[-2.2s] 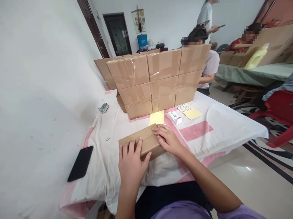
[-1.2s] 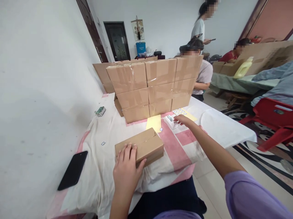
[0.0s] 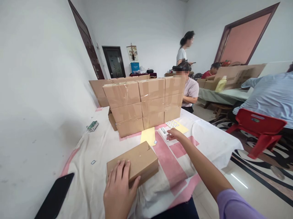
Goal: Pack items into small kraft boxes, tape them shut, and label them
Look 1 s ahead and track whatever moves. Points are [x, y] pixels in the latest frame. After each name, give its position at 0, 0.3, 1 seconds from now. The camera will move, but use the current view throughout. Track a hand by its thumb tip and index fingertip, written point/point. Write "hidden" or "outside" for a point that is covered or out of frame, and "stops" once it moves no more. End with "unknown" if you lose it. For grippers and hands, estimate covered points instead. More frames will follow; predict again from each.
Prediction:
right hand: [165, 130]/[166, 131] [167, 132]/[167, 133] [170, 135]/[168, 133]

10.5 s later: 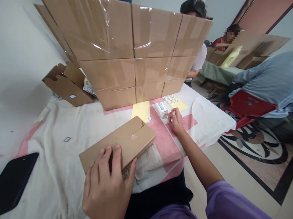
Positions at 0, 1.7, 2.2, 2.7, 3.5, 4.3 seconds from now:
strip of clear tape: hidden hidden hidden hidden [167, 114] [173, 126]
left hand: [133, 159]/[118, 146] [132, 159]/[117, 146] [132, 159]/[118, 146] [132, 160]/[118, 145] [130, 161]/[117, 148] [126, 167]/[123, 162]

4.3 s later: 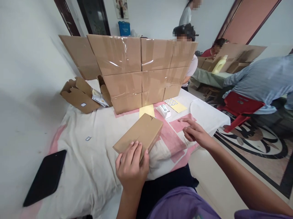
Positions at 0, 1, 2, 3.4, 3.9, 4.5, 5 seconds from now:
small closed kraft box: [139, 137] [139, 138] [135, 140] [141, 142] [142, 141] stops
strip of clear tape: [176, 120] [160, 117] [138, 122] [123, 113] [136, 121] [138, 125] [141, 126]
left hand: [144, 150]/[143, 145] [144, 152]/[143, 145] [144, 152]/[143, 145] [144, 151]/[144, 143] [146, 152]/[145, 144] [138, 137]/[142, 133] [139, 137]/[142, 132]
right hand: [184, 128]/[178, 121] [168, 136]/[162, 118] [152, 133]/[140, 122] [135, 126]/[123, 111] [142, 129]/[136, 119] [145, 132]/[137, 121] [151, 137]/[141, 122]

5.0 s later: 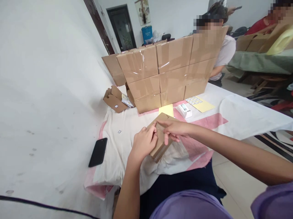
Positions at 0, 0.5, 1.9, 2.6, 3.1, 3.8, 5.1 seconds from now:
strip of clear tape: [157, 125] [158, 128] [165, 132] stops
right hand: [165, 134]/[158, 121] [173, 138]/[161, 130] [181, 147]/[171, 136] [196, 105]/[195, 104] [191, 105]/[193, 105] [194, 105]/[193, 105] [198, 103]/[197, 104]

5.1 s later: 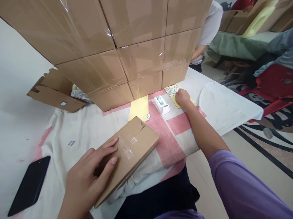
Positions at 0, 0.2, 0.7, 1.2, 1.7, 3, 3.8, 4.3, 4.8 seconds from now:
small closed kraft box: [121, 157] [121, 157] [121, 157] [120, 158] [121, 158] [122, 158] [123, 150] [111, 155] [111, 154]
small blue-bordered label sticker: hidden hidden [173, 92] [172, 88] [164, 122] [159, 122] [151, 135] [140, 141] [139, 142]
left hand: [115, 159]/[116, 151] [115, 159]/[115, 150] [115, 160]/[115, 149] [112, 159]/[114, 149] [112, 160]/[113, 147] [112, 160]/[114, 149] [125, 175]/[120, 145] [108, 176]/[105, 148] [109, 175]/[106, 146]
right hand: [178, 93]/[176, 95] [178, 92]/[177, 93] [175, 87]/[174, 88] [172, 85]/[173, 89] [166, 94]/[167, 97] [163, 121]/[161, 122] [153, 134]/[152, 133] [140, 144]/[137, 137] [138, 144]/[136, 134]

